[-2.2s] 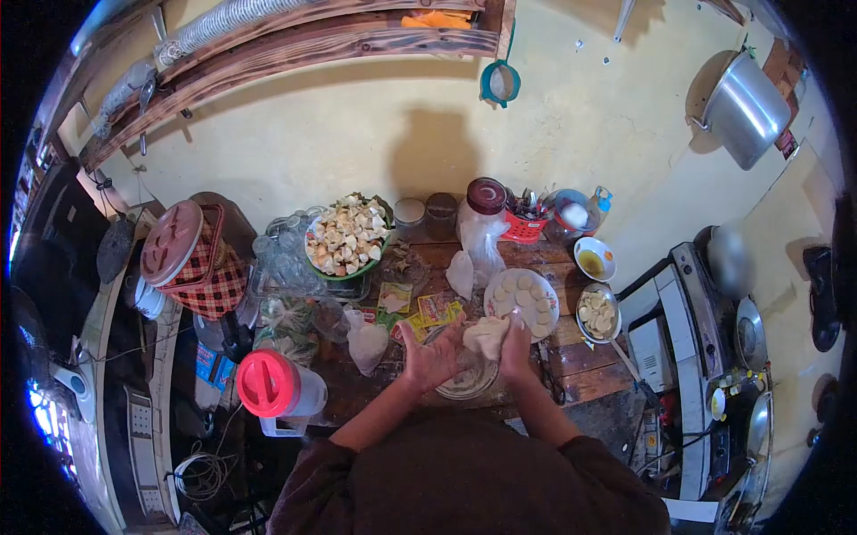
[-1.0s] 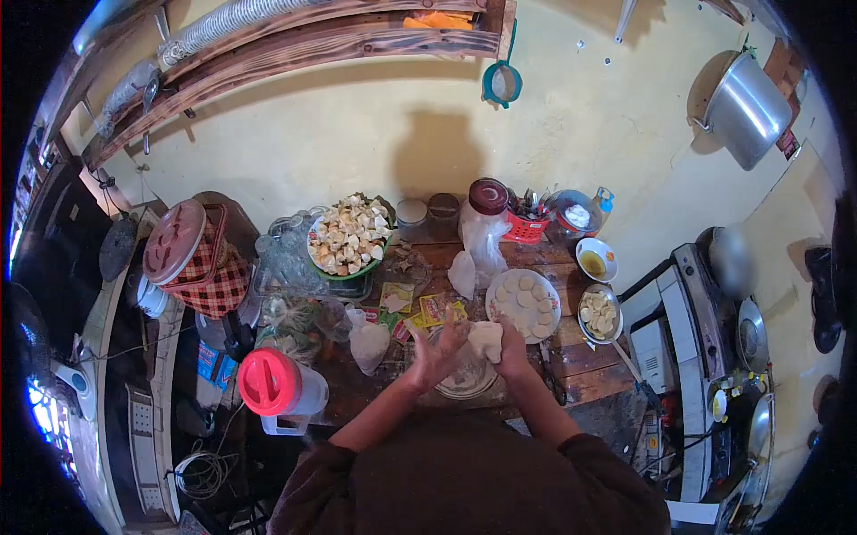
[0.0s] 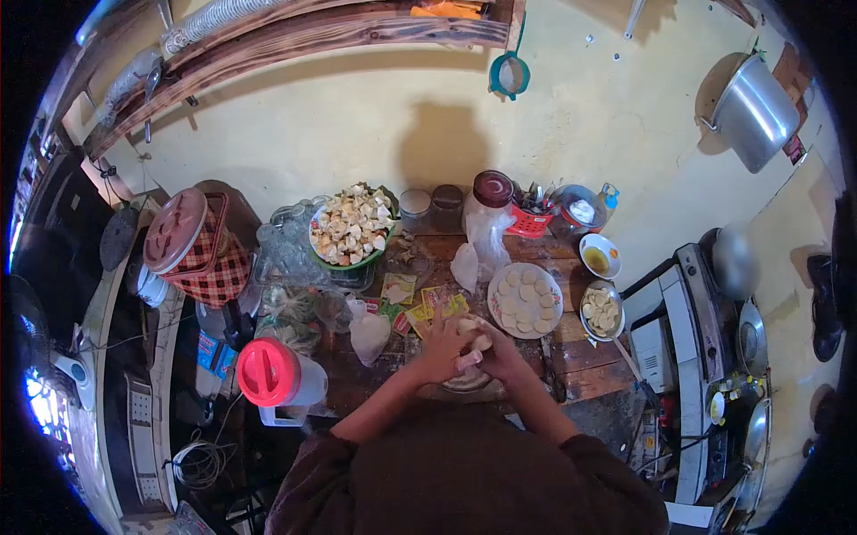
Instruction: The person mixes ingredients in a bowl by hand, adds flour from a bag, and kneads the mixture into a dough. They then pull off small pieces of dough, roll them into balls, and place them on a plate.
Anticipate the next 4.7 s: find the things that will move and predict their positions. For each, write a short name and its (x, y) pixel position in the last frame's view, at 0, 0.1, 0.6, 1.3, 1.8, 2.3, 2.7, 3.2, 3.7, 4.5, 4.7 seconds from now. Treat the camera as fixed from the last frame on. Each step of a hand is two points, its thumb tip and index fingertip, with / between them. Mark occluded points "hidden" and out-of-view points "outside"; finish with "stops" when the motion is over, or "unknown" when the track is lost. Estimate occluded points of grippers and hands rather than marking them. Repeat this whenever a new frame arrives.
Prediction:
lump of pale dough: (473, 334) (472, 336) (469, 335) (438, 343) (451, 358) (458, 352) (446, 353) (451, 350) (458, 363) stops
left hand: (481, 355)/(477, 333) (476, 354)/(471, 340) (435, 325)/(437, 321) (439, 339)/(440, 328) (428, 341)/(429, 316) (431, 340)/(428, 314) (429, 338)/(432, 316) (433, 342)/(436, 318) stops
right hand: (482, 320)/(464, 317) (471, 329)/(462, 320) (472, 339)/(479, 320) (433, 366)/(449, 332) (464, 370)/(458, 349) (459, 359)/(464, 345) (437, 364)/(442, 356) (463, 356)/(467, 338) (466, 375)/(459, 369) (471, 364)/(472, 363) (468, 354)/(466, 354)

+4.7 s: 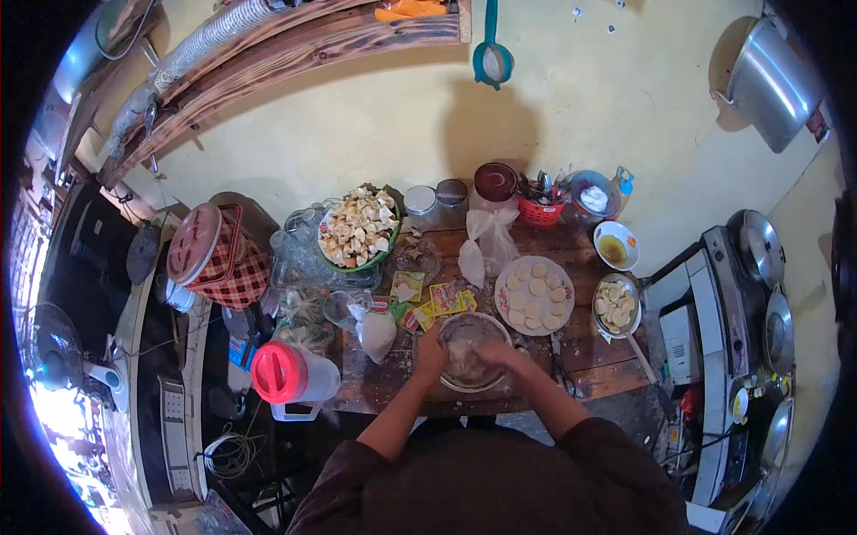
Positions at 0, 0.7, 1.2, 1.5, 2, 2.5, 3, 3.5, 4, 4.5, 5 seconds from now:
lump of pale dough: (467, 358) (452, 342) (463, 353) (463, 354) (470, 354) (460, 367) (467, 344) (467, 345) (485, 351) (490, 337) (462, 333)
left hand: (440, 342)/(441, 321) (440, 340)/(445, 318) (442, 341)/(444, 319) (443, 344)/(446, 319) (442, 346)/(442, 324) (444, 350)/(442, 326) (446, 341)/(438, 322) (463, 322)/(472, 328) (490, 359)/(477, 328) (450, 327)/(468, 322) (442, 309)/(462, 316)
right hand: (470, 353)/(470, 353) (452, 357)/(462, 343) (471, 379)/(465, 367) (457, 359)/(460, 343) (471, 349)/(477, 334) (461, 372)/(463, 348) (473, 351)/(474, 344) (478, 361)/(485, 329) (503, 328)/(467, 333) (488, 336)/(489, 329) (484, 340)/(482, 333)

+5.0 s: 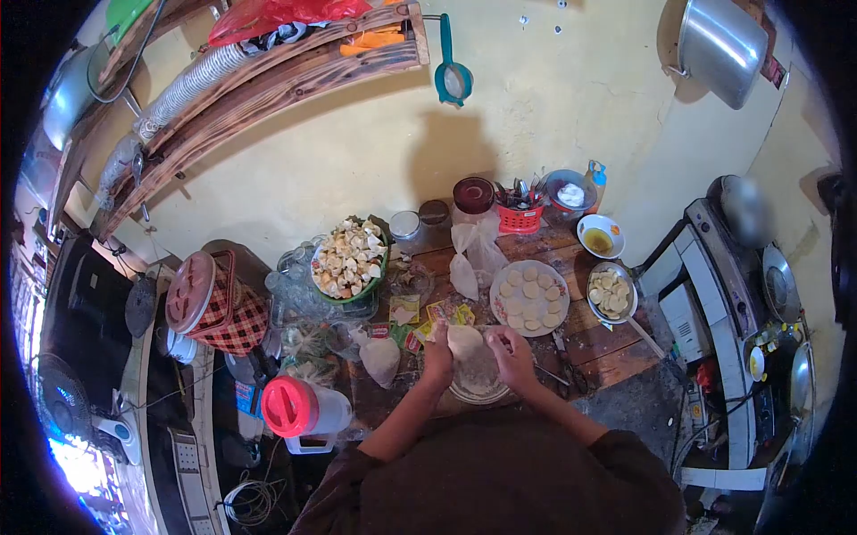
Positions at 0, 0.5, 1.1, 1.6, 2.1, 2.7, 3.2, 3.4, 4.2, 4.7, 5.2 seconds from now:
lump of pale dough: (463, 341) (496, 357) (453, 328) (491, 350) (480, 330) (470, 344) (495, 342) (473, 340) (475, 364) (482, 346) (444, 326)
left hand: (440, 320)/(461, 325) (494, 365)/(464, 319) (431, 315)/(456, 317) (498, 372)/(473, 329) (440, 328)/(469, 322) (481, 349)/(469, 326) (464, 337)/(460, 322) (457, 331)/(479, 329) (475, 369)/(473, 323) (466, 385)/(466, 324) (437, 315)/(446, 314)
right hand: (486, 343)/(483, 338) (498, 332)/(480, 338) (467, 379)/(456, 359) (504, 322)/(475, 330) (488, 339)/(489, 320) (492, 327)/(462, 337) (500, 335)/(497, 314) (475, 358)/(480, 316) (488, 357)/(460, 352) (483, 351)/(475, 334) (489, 341)/(478, 323)

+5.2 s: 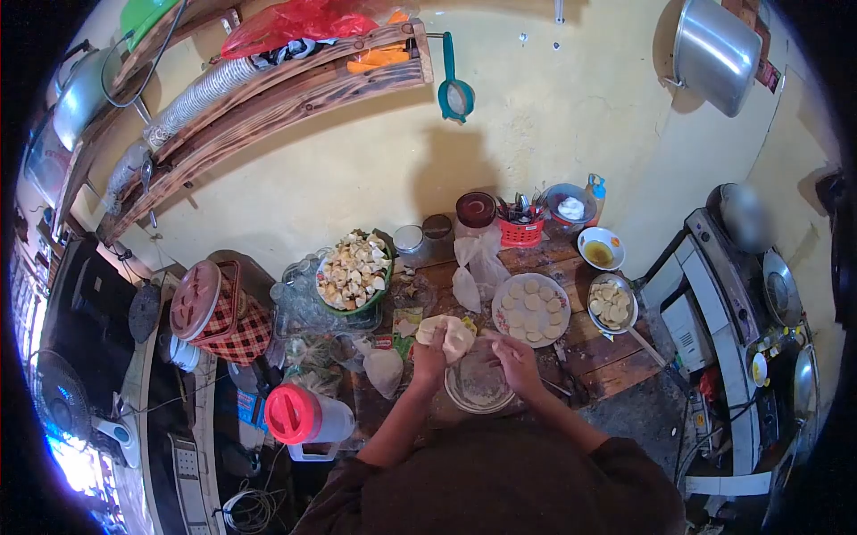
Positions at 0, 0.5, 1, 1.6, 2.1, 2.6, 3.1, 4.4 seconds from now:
lump of pale dough: (447, 336) (492, 365) (468, 342) (488, 363) (498, 350) (453, 339) (494, 353) (467, 377)
left hand: (440, 325)/(449, 324) (491, 377)/(464, 322) (445, 332)/(486, 337) (502, 373)/(489, 340) (397, 338)/(453, 316) (434, 318)/(457, 319) (490, 374)/(476, 337) (452, 362)/(447, 351)
right hand: (491, 350)/(480, 333) (497, 342)/(480, 341) (477, 366)/(478, 330) (500, 333)/(462, 349) (515, 323)/(500, 326) (479, 363)/(484, 327) (509, 329)/(482, 335) (467, 392)/(470, 376)

